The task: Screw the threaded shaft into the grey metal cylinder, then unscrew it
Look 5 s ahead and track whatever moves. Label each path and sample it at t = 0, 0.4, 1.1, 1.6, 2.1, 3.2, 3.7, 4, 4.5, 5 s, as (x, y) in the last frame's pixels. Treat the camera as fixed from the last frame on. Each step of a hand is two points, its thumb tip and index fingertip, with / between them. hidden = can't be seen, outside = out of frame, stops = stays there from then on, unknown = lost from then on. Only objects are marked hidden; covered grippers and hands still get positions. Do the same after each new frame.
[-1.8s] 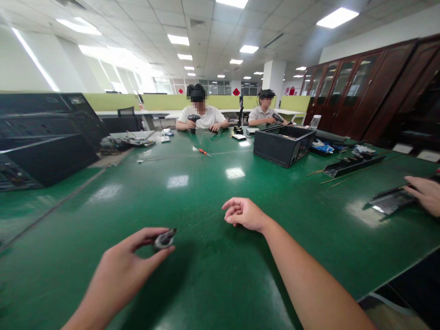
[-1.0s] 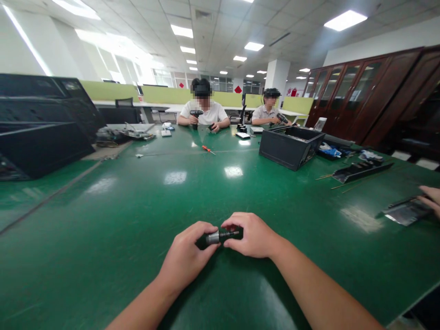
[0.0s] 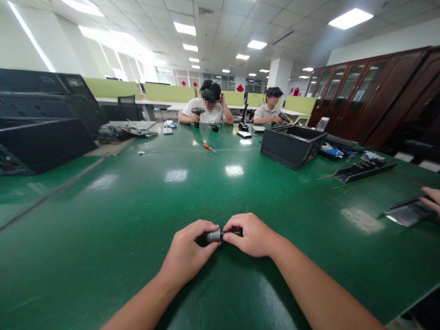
right hand: (224, 238)/(223, 238) (226, 239)/(224, 238) (227, 239)/(225, 236) (226, 239)/(226, 237) (227, 238)/(227, 236) (230, 235)/(229, 233) (231, 235)/(230, 233) (232, 232)/(231, 231) (234, 230)/(233, 228) (235, 229)/(234, 227)

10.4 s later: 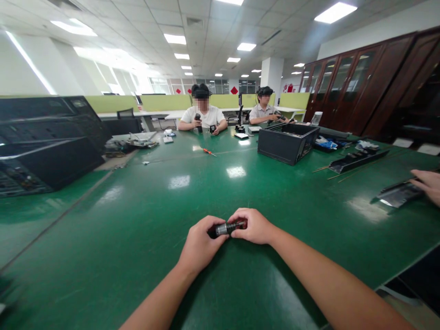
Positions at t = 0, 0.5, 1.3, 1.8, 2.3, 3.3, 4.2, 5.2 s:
right hand: (233, 236)/(228, 226) (234, 238)/(230, 229) (231, 234)/(230, 233) (232, 233)/(230, 231) (234, 232)/(232, 231) (235, 231)/(233, 229) (237, 228)/(235, 227) (239, 226)/(236, 224)

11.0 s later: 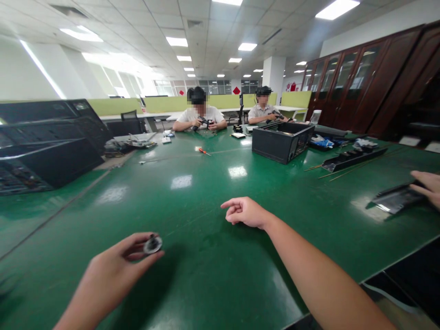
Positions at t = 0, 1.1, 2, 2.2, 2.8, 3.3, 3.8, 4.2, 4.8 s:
grey metal cylinder: (153, 245) (210, 225) stops
black threaded shaft: (154, 239) (226, 221) stops
left hand: (173, 244)/(170, 233) (213, 229)/(215, 222) (213, 229)/(216, 222) (213, 228)/(215, 222) (213, 227)/(214, 220) stops
right hand: (227, 222)/(220, 209) (222, 230)/(218, 226) (220, 228)/(219, 227) (219, 228)/(219, 226) (220, 227)/(220, 225) stops

